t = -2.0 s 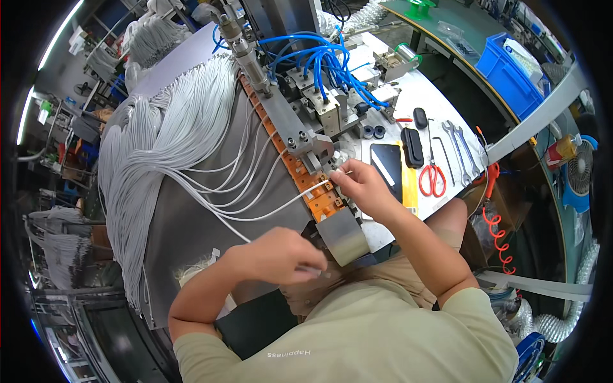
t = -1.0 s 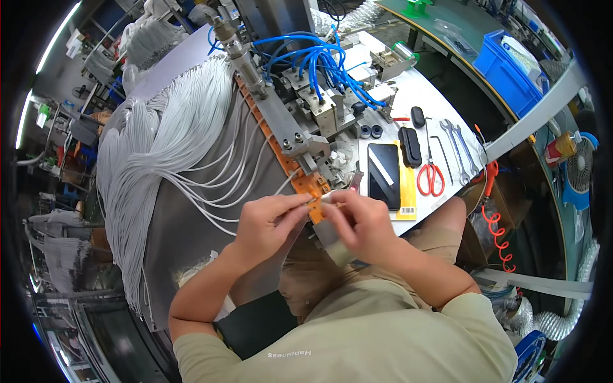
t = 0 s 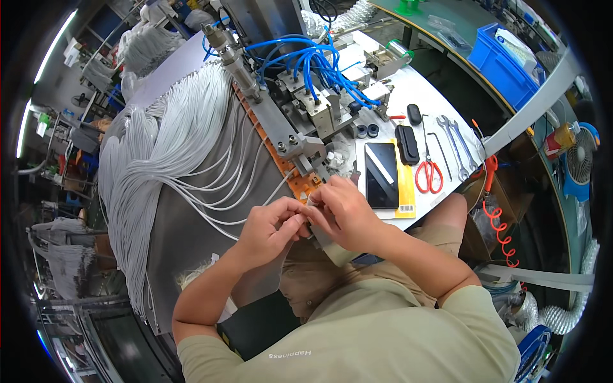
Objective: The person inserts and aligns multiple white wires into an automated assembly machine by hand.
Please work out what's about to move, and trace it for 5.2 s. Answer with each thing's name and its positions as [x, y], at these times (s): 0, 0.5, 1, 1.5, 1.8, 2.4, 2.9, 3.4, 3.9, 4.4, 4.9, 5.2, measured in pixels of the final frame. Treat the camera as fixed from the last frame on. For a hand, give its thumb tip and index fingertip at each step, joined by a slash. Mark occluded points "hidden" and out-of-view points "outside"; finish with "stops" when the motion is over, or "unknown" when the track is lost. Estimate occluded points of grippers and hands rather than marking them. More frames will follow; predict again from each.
large bundle of white wires: hidden hidden hidden hidden hidden [120, 142] [120, 142] [116, 142] [90, 199] [55, 306] hidden hidden
single white wire: [222, 232] [224, 222] [253, 193] stops
left hand: [302, 215]/[306, 213] [286, 208]/[287, 204] [233, 199]/[243, 173] [156, 181]/[143, 148] [174, 159]/[158, 127] [202, 105]/[185, 87] [158, 85]/[137, 83] [127, 133]/[115, 143] [79, 200]/[79, 204] [49, 320]/[45, 314] unknown
right hand: [309, 208]/[318, 203] [324, 173]/[332, 180] [356, 171]/[359, 176] unknown

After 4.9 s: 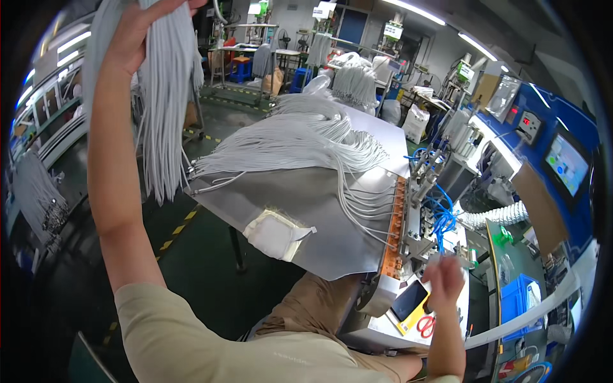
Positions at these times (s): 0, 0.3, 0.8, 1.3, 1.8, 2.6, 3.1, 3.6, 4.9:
large bundle of white wires: [165, 43] [361, 36] [325, 155] [350, 157] [330, 184] [342, 170] stops
small bunch of white wires: hidden hidden hidden hidden hidden [332, 216] [351, 241] [378, 260] [373, 264]
left hand: outside outside [315, 19]/[310, 36] [346, 148]/[347, 155] [315, 230]/[309, 225] [327, 198]/[331, 204] [356, 281]/[358, 280] [384, 269]/[382, 271] [376, 271]/[382, 265]
right hand: [428, 269]/[432, 266] [489, 116]/[466, 53] [343, 367]/[300, 340] [341, 270]/[332, 258] [367, 312]/[349, 323] [376, 339]/[373, 341] [388, 329]/[386, 326] [388, 284]/[397, 282] [383, 276]/[388, 272]

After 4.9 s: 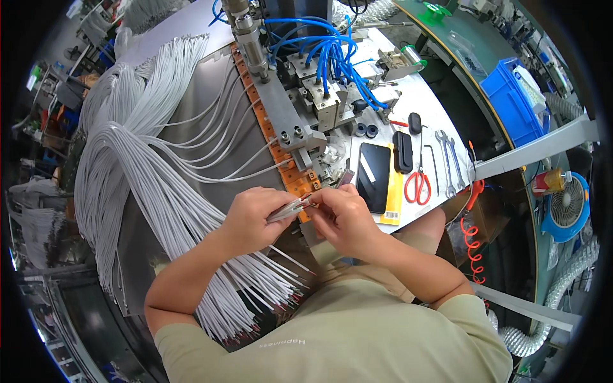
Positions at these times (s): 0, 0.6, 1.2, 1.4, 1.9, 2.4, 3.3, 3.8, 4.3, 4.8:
small bunch of white wires: [284, 212] [297, 231] [301, 214] [287, 206] [285, 199] [289, 200] [317, 255] [302, 209] [286, 199] [288, 204]
single white wire: hidden [284, 198] [303, 190] [259, 191] [259, 191] [259, 191] [259, 191] [259, 191] hidden hidden
single white wire: hidden hidden hidden hidden hidden hidden [272, 207] [304, 185] [277, 181] [277, 181]
left hand: [296, 216]/[296, 203] [294, 226]/[305, 214] [291, 217]/[299, 203] [296, 209]/[300, 197] [297, 203]/[297, 199] [302, 207]/[298, 200] [305, 252]/[317, 241] [284, 221]/[291, 210] [294, 206]/[298, 201] [292, 214]/[295, 206]
right hand: [311, 211]/[312, 204] [326, 174]/[334, 177] [326, 167]/[332, 175] [335, 167]/[338, 176] [313, 203]/[316, 196] [309, 201]/[311, 200] [322, 170]/[327, 177] [322, 169]/[326, 177] [316, 205]/[321, 200] [309, 211]/[314, 205]

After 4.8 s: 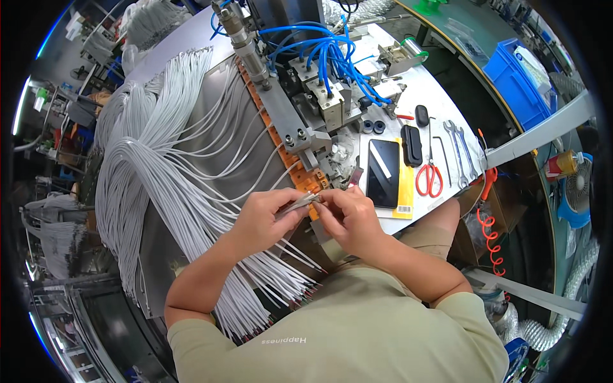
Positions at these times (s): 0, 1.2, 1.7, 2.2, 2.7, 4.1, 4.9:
single white wire: hidden [314, 185] [284, 177] [284, 177] [284, 177] hidden hidden
right hand: [318, 209]/[322, 203] [327, 169]/[332, 177] [319, 213]/[323, 207] [315, 212]/[319, 204] [316, 195]/[326, 192] [312, 211]/[313, 206] [311, 206]/[316, 198]

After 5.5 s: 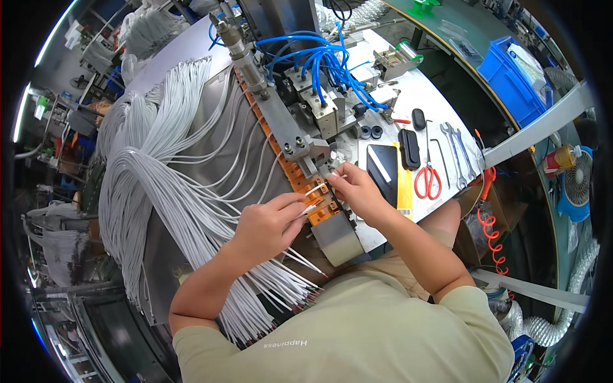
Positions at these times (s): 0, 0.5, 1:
small bunch of white wires: [305, 212] [292, 204] [294, 205]
right hand: [327, 175]/[332, 183] [318, 210]/[323, 204] [313, 208]/[312, 201]

